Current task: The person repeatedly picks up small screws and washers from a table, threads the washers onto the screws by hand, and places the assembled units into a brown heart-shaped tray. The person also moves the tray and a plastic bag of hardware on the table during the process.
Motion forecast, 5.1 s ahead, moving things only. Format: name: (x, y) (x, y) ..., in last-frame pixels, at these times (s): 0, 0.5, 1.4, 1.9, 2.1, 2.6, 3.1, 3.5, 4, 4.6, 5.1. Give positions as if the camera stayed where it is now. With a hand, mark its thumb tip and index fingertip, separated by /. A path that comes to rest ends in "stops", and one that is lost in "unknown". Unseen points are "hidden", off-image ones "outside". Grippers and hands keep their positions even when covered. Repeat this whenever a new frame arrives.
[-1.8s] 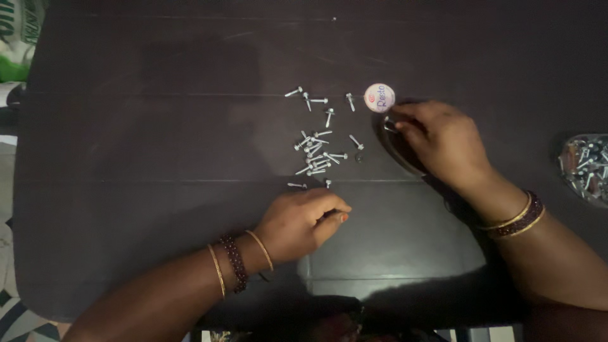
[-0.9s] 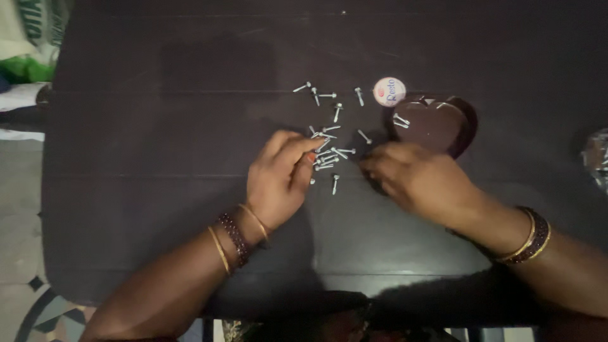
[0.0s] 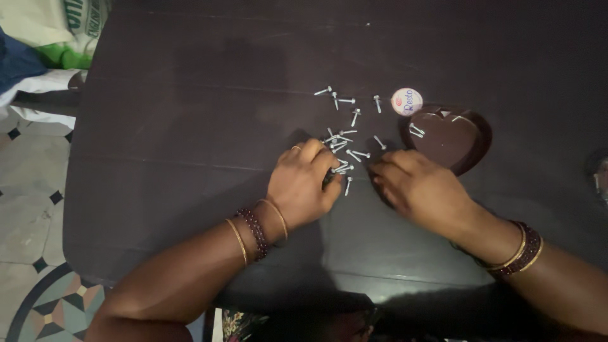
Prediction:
silver hex-head screw: (335, 170) (351, 175) (427, 117) (418, 123) (415, 128) stops
silver hex-head screw: (355, 117) (355, 117) (355, 117) (355, 117) (355, 117) (355, 117) (349, 119) (353, 125) (366, 166) (371, 184) (363, 171)
left hand: (338, 178)/(334, 167) (348, 182)/(345, 171) (354, 186)/(360, 171) (341, 169)/(346, 152) (336, 162)/(338, 137) (318, 148)/(322, 129) (360, 123)/(350, 114) (357, 134)/(355, 122) (357, 169)/(363, 155) (364, 191)/(371, 177) (357, 176)/(360, 163)
right hand: (379, 186)/(373, 168) (371, 194)/(360, 172) (433, 119)/(436, 108) (426, 126)/(421, 112) (423, 127)/(423, 114) (374, 204)/(362, 191) (368, 204)/(361, 191) (366, 192)/(370, 175) (377, 182)/(379, 167) (383, 180)/(378, 195) (372, 184)/(376, 166)

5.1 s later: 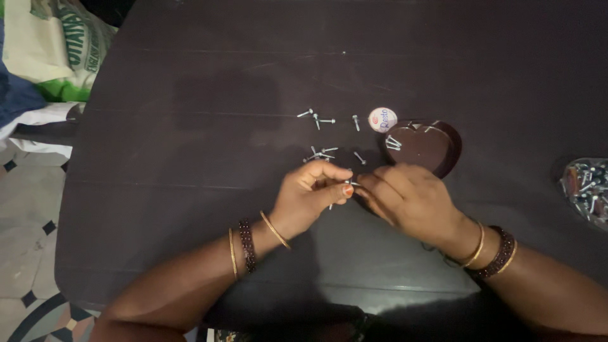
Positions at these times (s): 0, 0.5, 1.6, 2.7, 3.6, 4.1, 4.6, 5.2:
silver hex-head screw: (352, 183) (360, 201) (356, 188) (350, 187) (353, 189) (352, 186) (364, 203) (370, 207)
small black washer: (362, 199) (361, 201) hidden (353, 188) (355, 189) (355, 187) hidden hidden
left hand: (347, 189)/(349, 176) (356, 206)/(360, 195) (352, 191)/(356, 179) (351, 195)/(355, 181) (355, 199)/(356, 185) (353, 196)/(353, 183) (356, 206)/(359, 194) (359, 213)/(365, 205)
right hand: (360, 195)/(362, 178) (368, 195)/(365, 206) (363, 201)/(369, 190) (361, 194)/(362, 193) (366, 198)/(369, 190) (365, 198)/(367, 188) (367, 197)/(366, 206) (373, 196)/(368, 210)

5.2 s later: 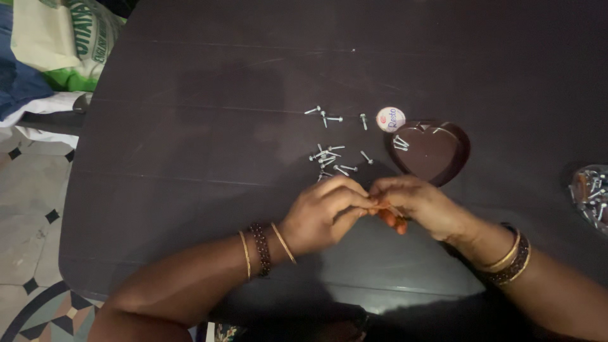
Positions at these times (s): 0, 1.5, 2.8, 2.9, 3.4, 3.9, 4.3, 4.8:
silver hex-head screw: (373, 206) (353, 184) (352, 184) (353, 190) (351, 184) (355, 191) (353, 185) (346, 187)
left hand: (363, 212)/(369, 204) (356, 191)/(357, 180) (356, 192)/(356, 181) (359, 200)/(359, 189) (355, 191)/(355, 180) (361, 202)/(362, 190) (355, 192)/(355, 181) (354, 192)/(353, 181)
right hand: (377, 194)/(371, 209) (368, 194)/(370, 184) (369, 195)/(370, 186) (371, 194)/(371, 194) (366, 196)/(371, 186) (367, 190)/(366, 201) (365, 190)/(363, 190) (360, 207)/(357, 184)

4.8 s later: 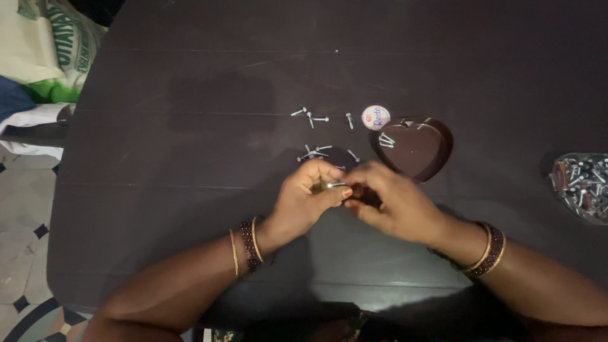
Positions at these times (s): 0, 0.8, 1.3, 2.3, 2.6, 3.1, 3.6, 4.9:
silver hex-head screw: (335, 185) (340, 180) (346, 192) (388, 132) stops
left hand: (345, 190)/(343, 180) (348, 195)/(344, 154) (350, 200)/(344, 148) (334, 179)/(341, 163) (310, 157)/(321, 145) (312, 158)/(311, 148) (321, 159)/(318, 146) (303, 170)/(298, 164)
right hand: (351, 205)/(347, 182) (356, 197)/(348, 170) (361, 197)/(354, 186) (401, 136)/(396, 129) (396, 140)/(394, 132) (353, 199)/(346, 182) (351, 202)/(346, 187) (353, 199)/(348, 182)

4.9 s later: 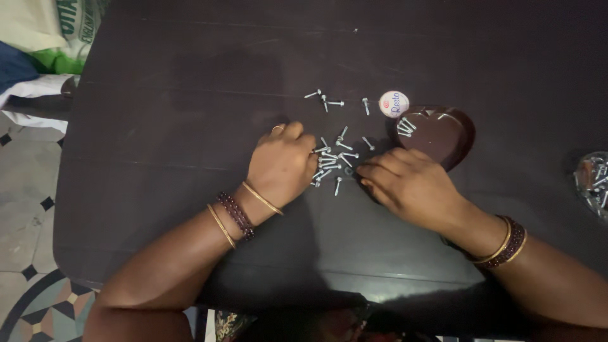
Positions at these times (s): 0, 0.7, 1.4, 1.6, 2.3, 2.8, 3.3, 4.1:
silver hex-head screw: (314, 151) (361, 175) (364, 190) (360, 172) (362, 190) (368, 189) (354, 177) (368, 191)
left hand: (314, 157)/(309, 150) (353, 182)/(354, 171) (360, 193)/(363, 181) (353, 180)/(355, 169) (358, 194)/(359, 185) (360, 193)/(367, 185) (356, 185)/(359, 178) (359, 194)/(363, 187)
right hand: (365, 188)/(361, 171) (371, 187)/(378, 178) (371, 182)/(368, 194) (369, 186)/(369, 170) (368, 186)/(366, 192) (371, 184)/(366, 193) (367, 183)/(368, 183) (368, 186)/(364, 194)

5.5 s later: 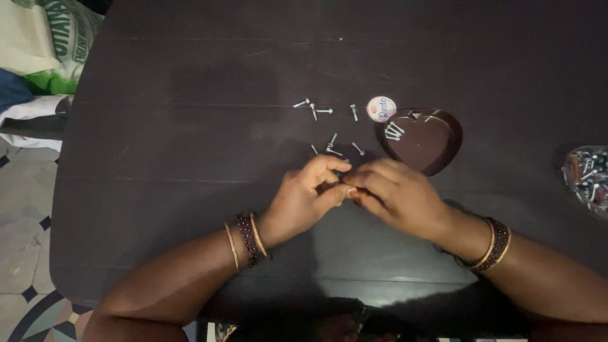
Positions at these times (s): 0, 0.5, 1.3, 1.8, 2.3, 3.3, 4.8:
silver hex-head screw: (346, 183) (367, 155) (395, 121) (399, 124) stops
silver hex-head screw: (313, 112) (313, 112) (313, 112) (313, 112) (311, 123) (345, 174) (351, 184)
left hand: (350, 191)/(346, 167) (347, 181)/(344, 154) (314, 142)/(316, 136) (310, 143)/(310, 110) (308, 144)/(319, 121) (344, 178)/(347, 156) (350, 192)/(354, 179)
right hand: (353, 198)/(351, 181) (381, 170)/(377, 160) (409, 124)/(401, 121) (407, 134)/(402, 122) (365, 192)/(355, 183) (360, 183)/(360, 170) (367, 185)/(362, 195)

